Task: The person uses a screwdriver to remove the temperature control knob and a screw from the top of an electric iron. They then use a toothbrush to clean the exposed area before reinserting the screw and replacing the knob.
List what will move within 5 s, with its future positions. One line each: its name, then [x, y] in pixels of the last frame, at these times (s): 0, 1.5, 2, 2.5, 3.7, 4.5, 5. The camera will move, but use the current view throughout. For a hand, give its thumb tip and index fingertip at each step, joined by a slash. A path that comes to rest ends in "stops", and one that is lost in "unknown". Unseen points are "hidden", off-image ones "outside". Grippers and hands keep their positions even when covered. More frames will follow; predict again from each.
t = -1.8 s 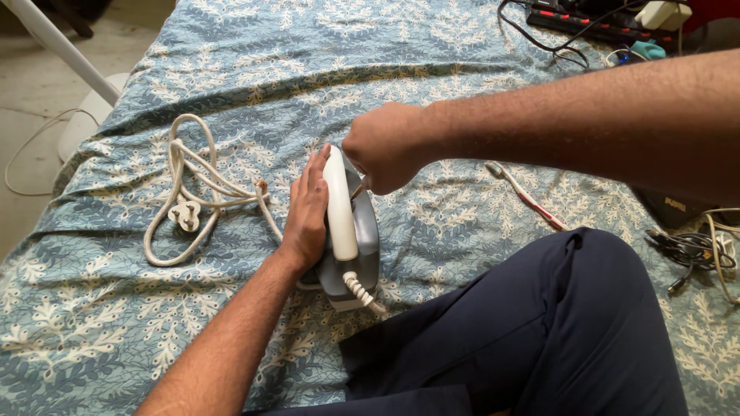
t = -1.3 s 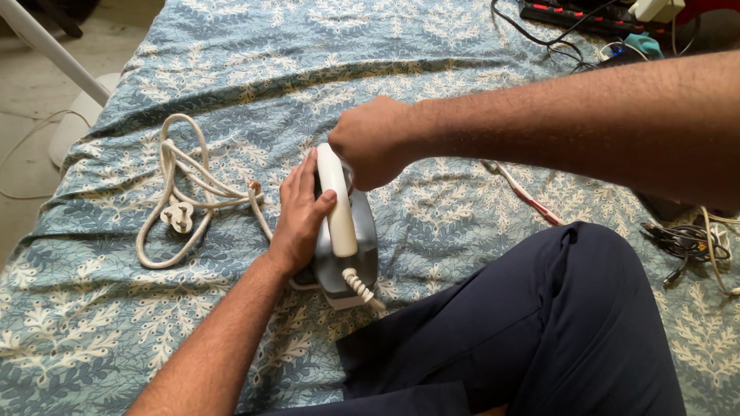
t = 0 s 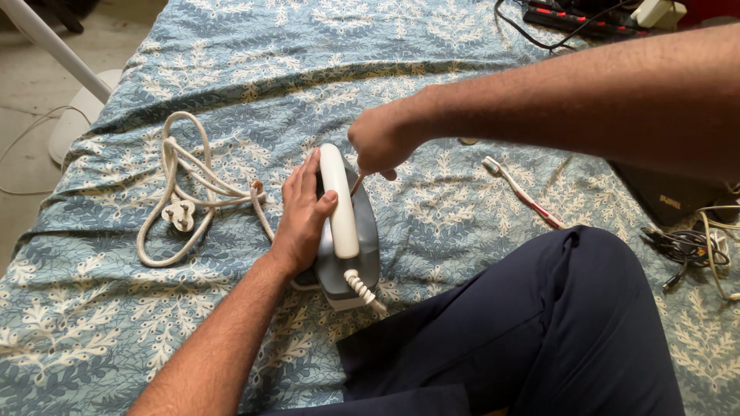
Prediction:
green-handled screwdriver: [357, 183] [375, 186] [397, 177] [400, 170] [383, 168] [365, 184] [369, 187]
left hand: [335, 195]/[314, 152] [341, 193]/[324, 149] [351, 187]/[333, 144] [355, 188]/[334, 143] [351, 185]/[329, 144] stops
right hand: [374, 171]/[390, 181] [402, 181]/[415, 174] [415, 178]/[419, 181] [409, 173]/[414, 164] [390, 161]/[399, 162] [372, 163]/[379, 156] [378, 176]/[380, 169]

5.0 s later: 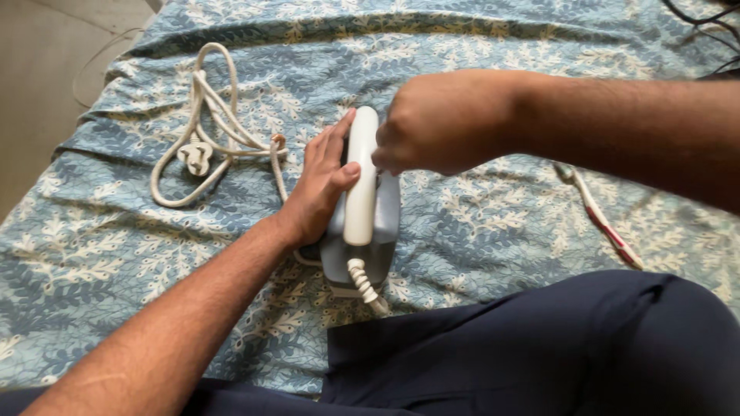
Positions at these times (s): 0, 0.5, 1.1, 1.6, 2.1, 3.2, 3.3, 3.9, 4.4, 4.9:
right hand: [393, 163]/[398, 154] [407, 148]/[422, 140] [404, 134]/[416, 132] [402, 145]/[414, 142] [405, 157]/[417, 152] [400, 154]/[402, 149] [402, 143]/[412, 139] [379, 168]/[393, 158] [390, 170]/[397, 167] [398, 162]/[391, 140]

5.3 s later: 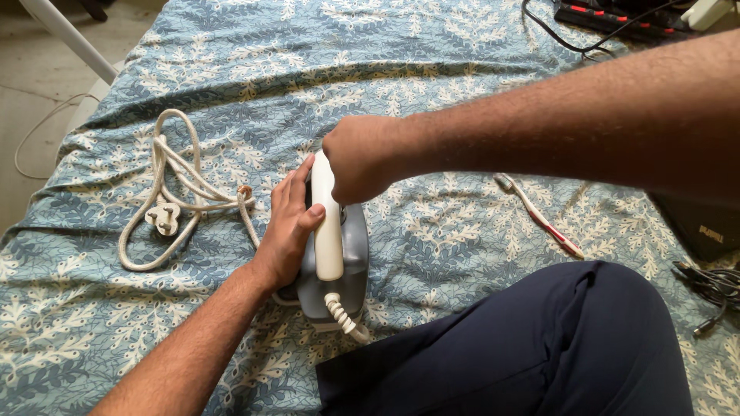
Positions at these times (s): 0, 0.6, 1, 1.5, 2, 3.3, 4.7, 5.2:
right hand: [349, 193]/[360, 179] [357, 194]/[358, 171] [353, 193]/[362, 184] [358, 194]/[363, 187] [364, 181]/[376, 175] [366, 194]/[367, 191] [366, 203]/[372, 193] [368, 193]/[379, 188]

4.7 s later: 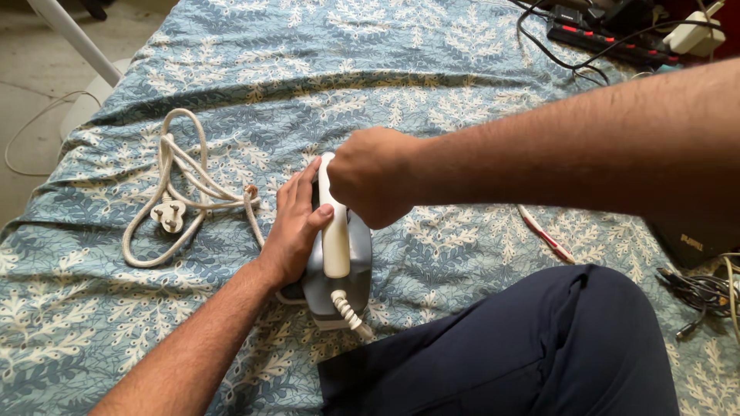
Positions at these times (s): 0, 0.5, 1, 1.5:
right hand: [375, 203]/[381, 193] [377, 194]/[388, 189] [368, 189]/[382, 183] [362, 187]/[379, 181]

